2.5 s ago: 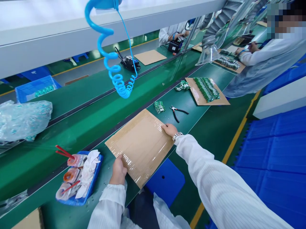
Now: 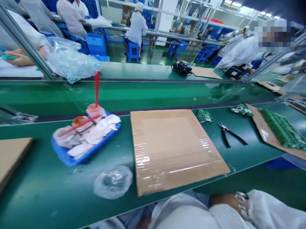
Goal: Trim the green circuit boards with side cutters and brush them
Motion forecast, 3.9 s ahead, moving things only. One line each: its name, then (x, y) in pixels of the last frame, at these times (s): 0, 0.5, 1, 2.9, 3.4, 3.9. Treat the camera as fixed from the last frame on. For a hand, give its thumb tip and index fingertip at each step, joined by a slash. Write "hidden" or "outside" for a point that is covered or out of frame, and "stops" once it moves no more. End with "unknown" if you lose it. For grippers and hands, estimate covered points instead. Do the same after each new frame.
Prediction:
small stack of green circuit boards: (205, 116) (205, 116) (205, 113) (231, 161) (223, 159) (196, 150)

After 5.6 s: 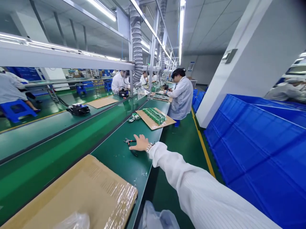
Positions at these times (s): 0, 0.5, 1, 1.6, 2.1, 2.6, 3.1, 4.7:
black and orange side cutters: (131, 142) (131, 144) (142, 172) outside outside outside outside outside
right hand: (131, 147)/(132, 138) (132, 150)/(133, 143) (145, 182)/(136, 177) outside/(116, 215) outside/(85, 224) (105, 225)/(84, 222) (102, 224)/(87, 221) outside

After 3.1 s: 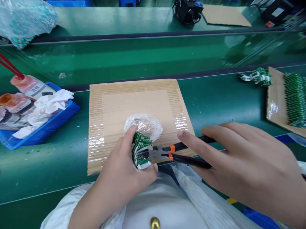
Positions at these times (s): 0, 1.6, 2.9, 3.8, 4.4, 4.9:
small stack of green circuit boards: (142, 151) (121, 145) (123, 188) (138, 186) (134, 177) (133, 169)
black and orange side cutters: (172, 153) (155, 143) (175, 161) (181, 180) (172, 172) (169, 165)
left hand: (151, 161)/(137, 125) (141, 142)/(137, 149) (136, 183)/(148, 150) (141, 199)/(144, 148) (141, 189)/(133, 141) (142, 178)/(132, 138)
right hand: (193, 152)/(181, 136) (160, 167)/(158, 138) (181, 182)/(178, 148) (191, 178)/(189, 156) (186, 169)/(180, 151) (182, 165)/(177, 147)

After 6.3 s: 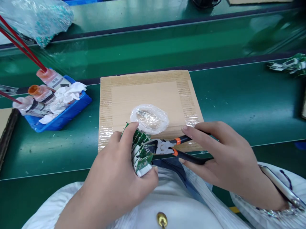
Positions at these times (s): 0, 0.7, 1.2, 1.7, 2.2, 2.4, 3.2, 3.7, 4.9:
small stack of green circuit boards: (141, 151) (142, 150) (127, 144) (130, 147) (133, 153) (133, 152) (135, 150) stops
black and orange side cutters: (177, 147) (174, 148) (156, 138) (167, 137) (180, 147) (179, 146) (174, 140) (171, 137) (174, 140)
left hand: (147, 161)/(137, 124) (149, 160)/(139, 124) (138, 144)/(140, 126) unknown
right hand: (182, 151)/(182, 129) (180, 150)/(179, 133) (165, 151)/(162, 132) (173, 153)/(169, 127) (189, 152)/(189, 127) (191, 150)/(191, 126) (190, 141)/(189, 121) (184, 141)/(183, 123) (184, 148)/(180, 123)

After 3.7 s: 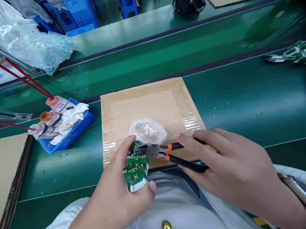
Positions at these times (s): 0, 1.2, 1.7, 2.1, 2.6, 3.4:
small stack of green circuit boards: (137, 165) (136, 165) (134, 175) (135, 173) (136, 169) (138, 167)
black and orange side cutters: (169, 152) (174, 153) (173, 158) (171, 156) (167, 151) (166, 151)
left hand: (148, 176)/(134, 136) (143, 180)/(136, 139) (140, 195)/(131, 142) (141, 193)/(131, 141) (145, 182)/(134, 138) (146, 178)/(136, 138)
right hand: (184, 154)/(179, 137) (185, 160)/(177, 135) (193, 153)/(180, 137) (192, 152)/(180, 137) (188, 147)/(177, 137) (182, 151)/(173, 137)

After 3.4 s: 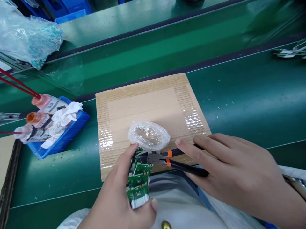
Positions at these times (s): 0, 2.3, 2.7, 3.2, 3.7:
black and orange side cutters: (170, 159) (169, 159) (166, 156) stops
right hand: (188, 160)/(179, 144) (201, 161)/(178, 145) (198, 158)/(176, 140) (195, 157)/(173, 140) (187, 156)/(175, 142)

